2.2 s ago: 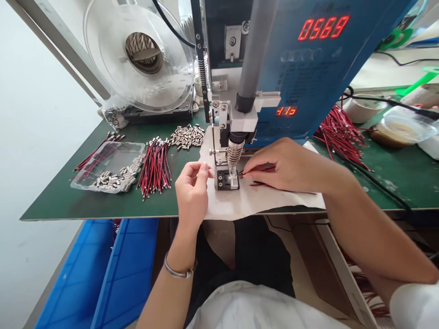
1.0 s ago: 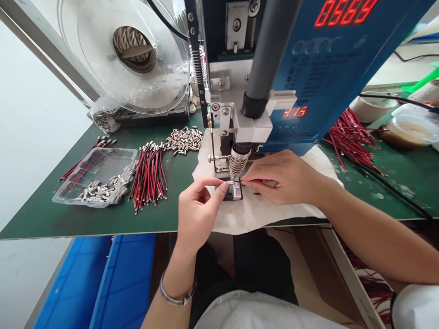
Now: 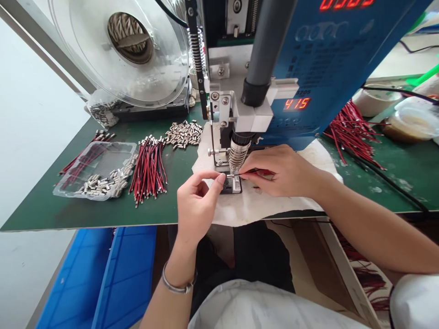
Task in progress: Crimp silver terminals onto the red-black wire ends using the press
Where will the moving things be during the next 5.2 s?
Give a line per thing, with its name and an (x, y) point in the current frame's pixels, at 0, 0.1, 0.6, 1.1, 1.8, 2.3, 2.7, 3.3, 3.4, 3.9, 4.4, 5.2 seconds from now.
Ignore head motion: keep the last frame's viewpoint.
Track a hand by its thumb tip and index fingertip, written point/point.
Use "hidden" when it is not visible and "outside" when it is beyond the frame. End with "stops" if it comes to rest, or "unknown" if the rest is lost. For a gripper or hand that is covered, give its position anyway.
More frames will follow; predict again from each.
red-black wire pair with silver terminal: (255, 172) (255, 172) (255, 173) (255, 173) (255, 173) (255, 173) (255, 173) (255, 173) (255, 174) (253, 183) (225, 233) (140, 162)
left hand: (225, 174)/(221, 181) (221, 172)/(217, 181) (222, 173)/(217, 183) (222, 172)/(216, 183) (222, 174)/(217, 183) (222, 174)/(217, 183) (222, 173)/(217, 183) (221, 173)/(218, 184) (220, 171)/(219, 184) (218, 168)/(218, 183) (255, 231)/(264, 248) (144, 160)/(128, 174)
right hand: (244, 174)/(242, 180) (244, 175)/(242, 180) (243, 174)/(242, 181) (244, 174)/(243, 180) (245, 173)/(242, 179) (244, 173)/(242, 180) (244, 173)/(241, 179) (244, 173)/(243, 180) (245, 173)/(243, 181) (248, 180)/(245, 191) (229, 232)/(212, 257) (238, 209)/(258, 229)

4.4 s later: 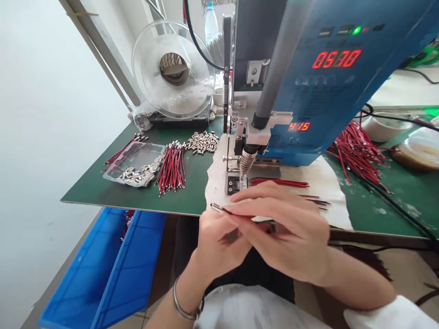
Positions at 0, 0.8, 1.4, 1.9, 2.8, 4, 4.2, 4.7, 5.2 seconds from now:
red-black wire pair with silver terminal: (232, 215) (168, 160) hidden hidden hidden hidden hidden hidden hidden
small silver terminal: hidden hidden hidden hidden (137, 147) (218, 183) stops
left hand: (256, 221)/(262, 235) (171, 158)/(159, 168) (166, 146)/(156, 158) (154, 159)/(153, 159) (139, 152)/(135, 152) (218, 176)/(216, 177) stops
right hand: (235, 210)/(223, 220) (243, 205)/(259, 226) (242, 205)/(254, 223) (245, 207)/(243, 212) (273, 194)/(273, 198) (270, 185)/(272, 191) (267, 186)/(269, 191) (265, 184)/(267, 193) (267, 166)/(263, 172)

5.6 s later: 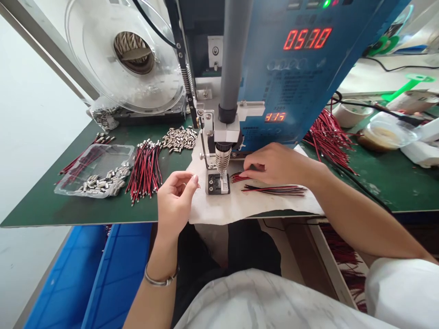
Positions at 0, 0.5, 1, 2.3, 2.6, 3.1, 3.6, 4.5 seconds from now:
small silver terminal: (198, 185) (198, 183) (206, 173) (215, 174) (217, 174) (219, 175) stops
red-black wire pair: (252, 174) (260, 183) (259, 180) (244, 174) stops
left hand: (199, 177)/(196, 180) (197, 177)/(196, 179) (206, 171)/(207, 172) (211, 173)/(213, 171) (215, 174)/(209, 170) (216, 175)/(216, 172) (218, 176)/(217, 178) (218, 176)/(216, 178)
right hand: (244, 172)/(248, 176) (254, 191)/(256, 190) (253, 186)/(258, 188) (230, 178)/(235, 181) stops

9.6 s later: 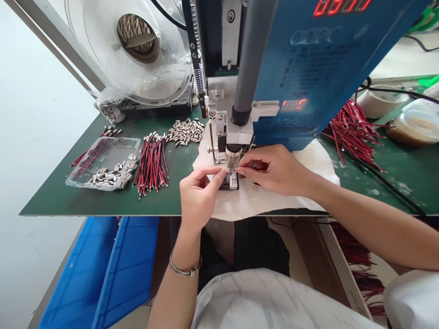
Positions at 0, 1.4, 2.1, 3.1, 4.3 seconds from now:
left hand: (225, 171)/(224, 170) (225, 171)/(224, 172) (225, 170)/(222, 174) (203, 175)/(205, 183) (208, 176)/(209, 188)

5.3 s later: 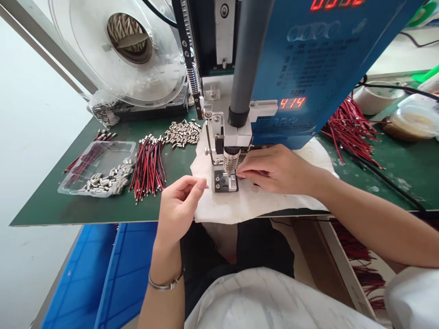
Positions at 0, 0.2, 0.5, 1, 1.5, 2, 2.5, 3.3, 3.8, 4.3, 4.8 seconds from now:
small silver terminal: (228, 175) (228, 175) (228, 175) (228, 175) (228, 175) (227, 175) (228, 174) (228, 174) (228, 174) (228, 180) (230, 189)
red-black wire pair: (252, 173) (253, 172) (253, 172) (253, 172) (253, 170) (253, 170) (253, 170) (252, 170) (252, 170) (254, 174) (254, 183)
right hand: (242, 172)/(238, 179) (241, 172)/(238, 178) (241, 173)/(239, 177) (241, 173)/(239, 179) (237, 172)/(241, 181) (238, 172)/(242, 181) (238, 173)/(242, 181) (238, 174)/(241, 181) (238, 173)/(241, 181) (241, 177)/(243, 187) (244, 181)/(247, 189)

